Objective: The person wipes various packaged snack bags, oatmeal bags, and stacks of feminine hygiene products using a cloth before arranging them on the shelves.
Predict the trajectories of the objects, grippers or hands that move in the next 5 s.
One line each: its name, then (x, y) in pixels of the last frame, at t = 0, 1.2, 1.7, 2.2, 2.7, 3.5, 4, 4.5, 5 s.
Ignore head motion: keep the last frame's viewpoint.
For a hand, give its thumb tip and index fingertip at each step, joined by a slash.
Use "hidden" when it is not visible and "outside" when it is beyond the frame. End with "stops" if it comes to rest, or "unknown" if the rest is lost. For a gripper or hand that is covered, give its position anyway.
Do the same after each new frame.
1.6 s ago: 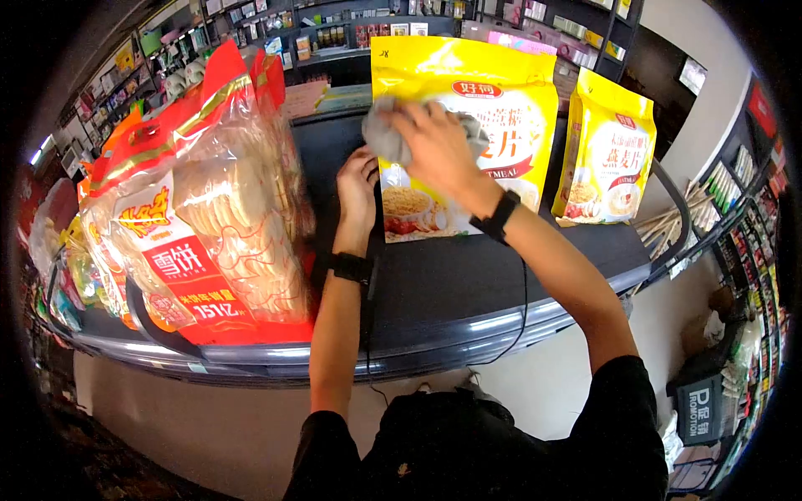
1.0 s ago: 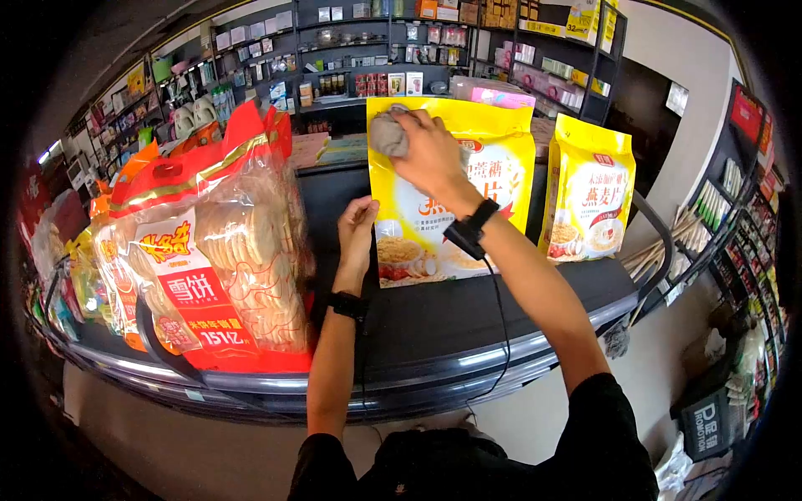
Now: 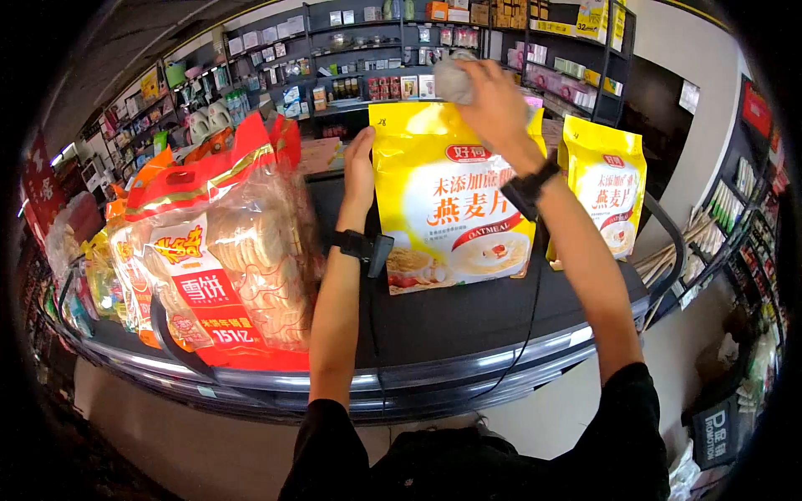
gray cleaning cloth: (454, 80) (554, 147) (523, 256) (516, 279) (556, 290) (579, 295) stops
yellow oatmeal bag: (456, 197) (477, 193) (486, 190) (456, 194) (443, 202) (452, 209) (467, 285) (462, 329) (469, 334)
left hand: (372, 128)/(383, 126) (530, 110)/(513, 116) (524, 113)/(514, 95) (408, 272)/(377, 248) (393, 284)/(382, 283) (393, 277)/(383, 271) (378, 332)/(371, 330) (395, 394)/(398, 392) (378, 382)/(389, 399)
right hand: (464, 98)/(462, 65) (564, 165)/(565, 136) (538, 253)/(531, 234) (535, 271)/(523, 252) (562, 290)/(560, 254) (514, 275)/(518, 247) (551, 335)/(552, 316) (555, 365)/(558, 367) (567, 359)/(554, 376)

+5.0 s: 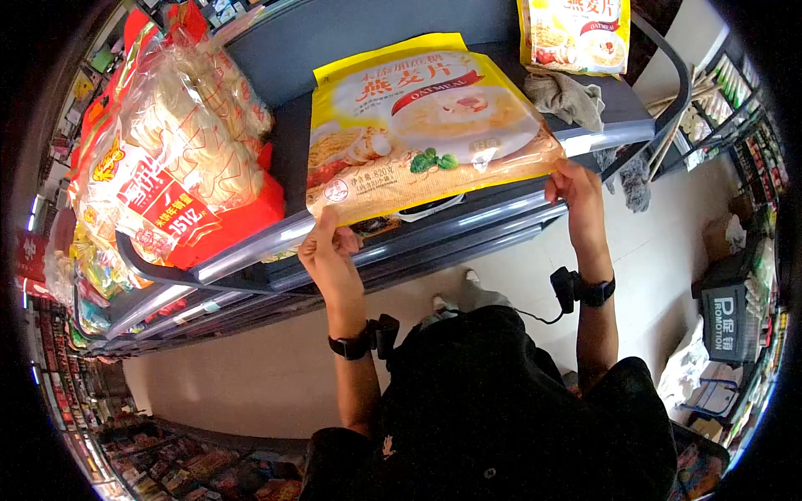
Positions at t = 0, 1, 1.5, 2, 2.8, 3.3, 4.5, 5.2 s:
yellow oatmeal bag: (420, 125) (427, 139) (438, 113) (431, 133) (428, 121) (426, 122) outside (390, 8)
left hand: (322, 209)/(341, 229) (360, 212)/(370, 209) (557, 160)/(565, 150) (557, 160)/(550, 163) (558, 163)/(558, 158) (555, 163)/(553, 163) outside/(264, 5) (323, 19)/(302, 27)
right hand: (562, 157)/(550, 182) (564, 177)/(545, 185) (559, 180)/(552, 194) (561, 191)/(561, 198) (558, 196)/(558, 205) (559, 193)/(558, 209) outside outside

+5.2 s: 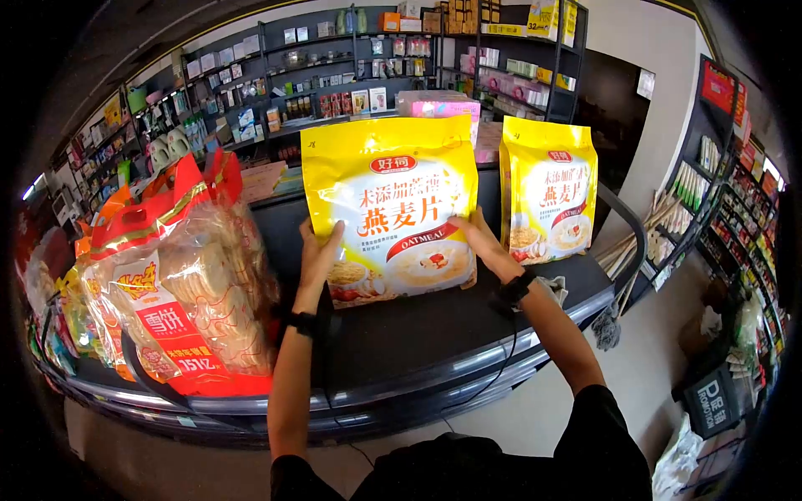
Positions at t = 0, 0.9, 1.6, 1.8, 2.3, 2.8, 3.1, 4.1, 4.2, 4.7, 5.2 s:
gray cleaning cloth: (551, 291) (507, 295) (520, 89) (592, 146) (539, 128) (581, 127) (562, 136) (574, 139) (578, 142) (596, 150) (532, 245)
yellow oatmeal bag: (549, 192) (549, 192) (549, 192) (549, 192) (549, 193) (557, 191) (566, 188) (554, 188) stops
left hand: (341, 219)/(320, 215) (439, 128)/(433, 117) (443, 117)/(442, 114) (438, 117)/(440, 110) (504, 120)/(499, 125) (497, 121)/(501, 132) (510, 124)/(510, 130) (523, 160)/(505, 148) (521, 161)/(503, 148) (516, 182)/(505, 177) (506, 190)/(505, 185)
right hand: (450, 212)/(459, 203) (510, 311)/(500, 283) (519, 99)/(527, 74) (598, 142)/(607, 115) (541, 138)/(552, 116) (581, 137)/(582, 119) (564, 145)/(562, 129) (584, 146)/(580, 132) (587, 152)/(581, 139) (599, 156)/(598, 134) (542, 251)/(533, 230)

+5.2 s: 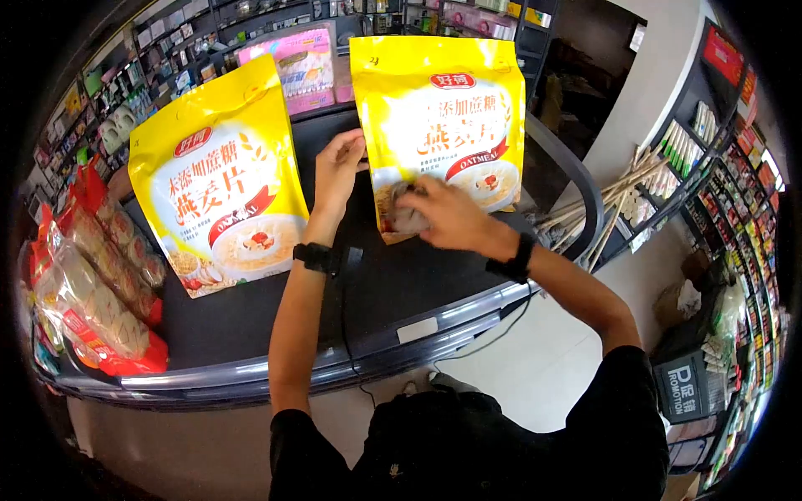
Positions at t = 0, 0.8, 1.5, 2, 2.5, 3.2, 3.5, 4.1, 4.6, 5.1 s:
gray cleaning cloth: (406, 210) (407, 227) (444, 218) (466, 190) (514, 97) (488, 230) (488, 235) (463, 276) (450, 287) (492, 267)
yellow oatmeal bag: (441, 129) (430, 131) (434, 130) (435, 134) (436, 137) (437, 144) (440, 138) (455, 173) (454, 177) (447, 176)
left hand: (361, 136)/(366, 129) (358, 153)/(369, 145) (362, 151)/(363, 148) (372, 161)/(368, 161) (370, 164)/(369, 164) (376, 176)/(365, 173) (406, 196)/(396, 183) (410, 207)/(411, 204) (408, 199)/(410, 202) (399, 190)/(402, 194)
right hand: (420, 219)/(399, 191) (427, 232)/(394, 212) (461, 228)/(431, 209) (477, 204)/(463, 170) (500, 120)/(514, 89) (502, 241)/(485, 216) (503, 245)/(483, 222) (451, 301)/(436, 265) (428, 318)/(412, 277) (484, 280)/(478, 252)

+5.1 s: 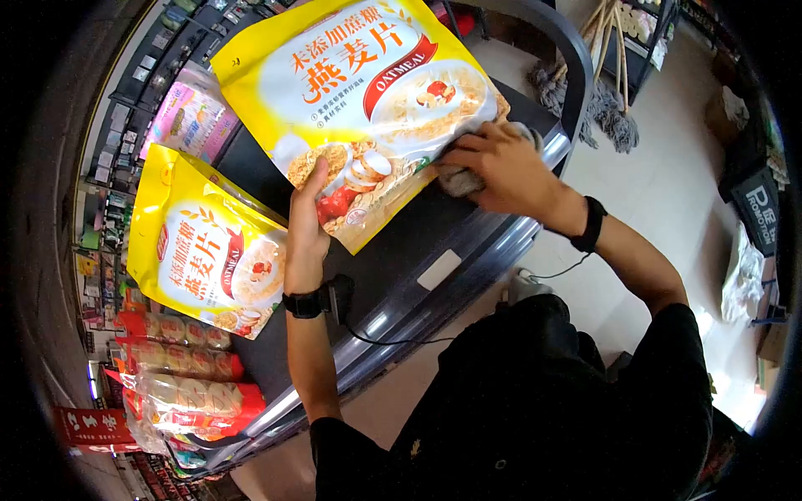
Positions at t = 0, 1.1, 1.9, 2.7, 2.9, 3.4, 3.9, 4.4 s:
gray cleaning cloth: (474, 168) (490, 95) (499, 79) (351, 264) (283, 347) (414, 207) (316, 306) (254, 344)
yellow oatmeal bag: (207, 247) (207, 247) (207, 243) (230, 264) stops
yellow oatmeal bag: (361, 106) (334, 79) (316, 114) stops
left hand: (321, 156)/(337, 152) (326, 168)/(323, 163) (332, 229)/(314, 218) (351, 410)/(340, 402) (330, 418)/(320, 410) (268, 399)/(266, 394) (260, 428)/(252, 424) (255, 419)/(252, 418)
right hand: (475, 186)/(447, 161) (494, 98)/(477, 74) (502, 97)/(489, 47) (353, 285)/(336, 249) (289, 380)/(278, 344) (406, 225)/(392, 207) (333, 327)/(305, 308) (248, 364)/(238, 349)

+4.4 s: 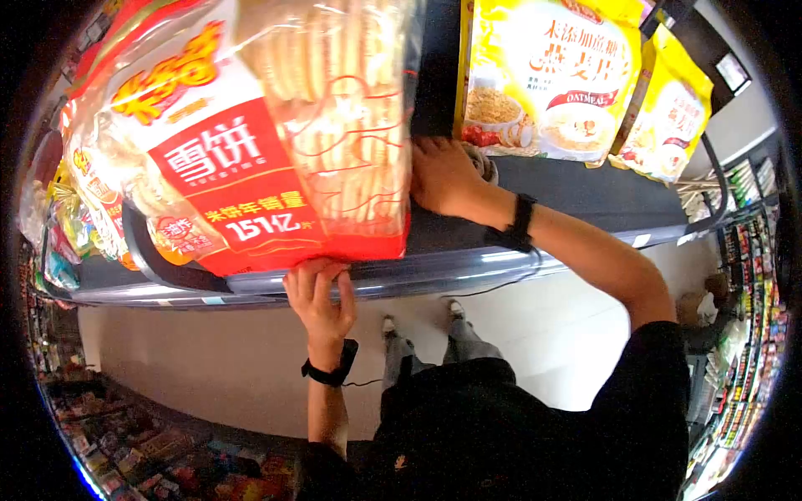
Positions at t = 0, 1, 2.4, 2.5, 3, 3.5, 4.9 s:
gray cleaning cloth: (476, 164) (489, 211) (726, 202) (723, 187) (696, 105) (664, 66) (583, 29)
left hand: (340, 267)/(336, 262) (325, 275)/(322, 269) (703, 215)/(693, 206) (703, 216)/(694, 213) (710, 228)/(699, 220) (708, 250)/(696, 230) (657, 44)/(665, 51)
right hand: (405, 178)/(406, 148) (497, 236)/(484, 197) (723, 208)/(730, 193) (720, 189)/(725, 178) (696, 103)/(697, 91) (662, 74)/(666, 63) (584, 34)/(584, 26)

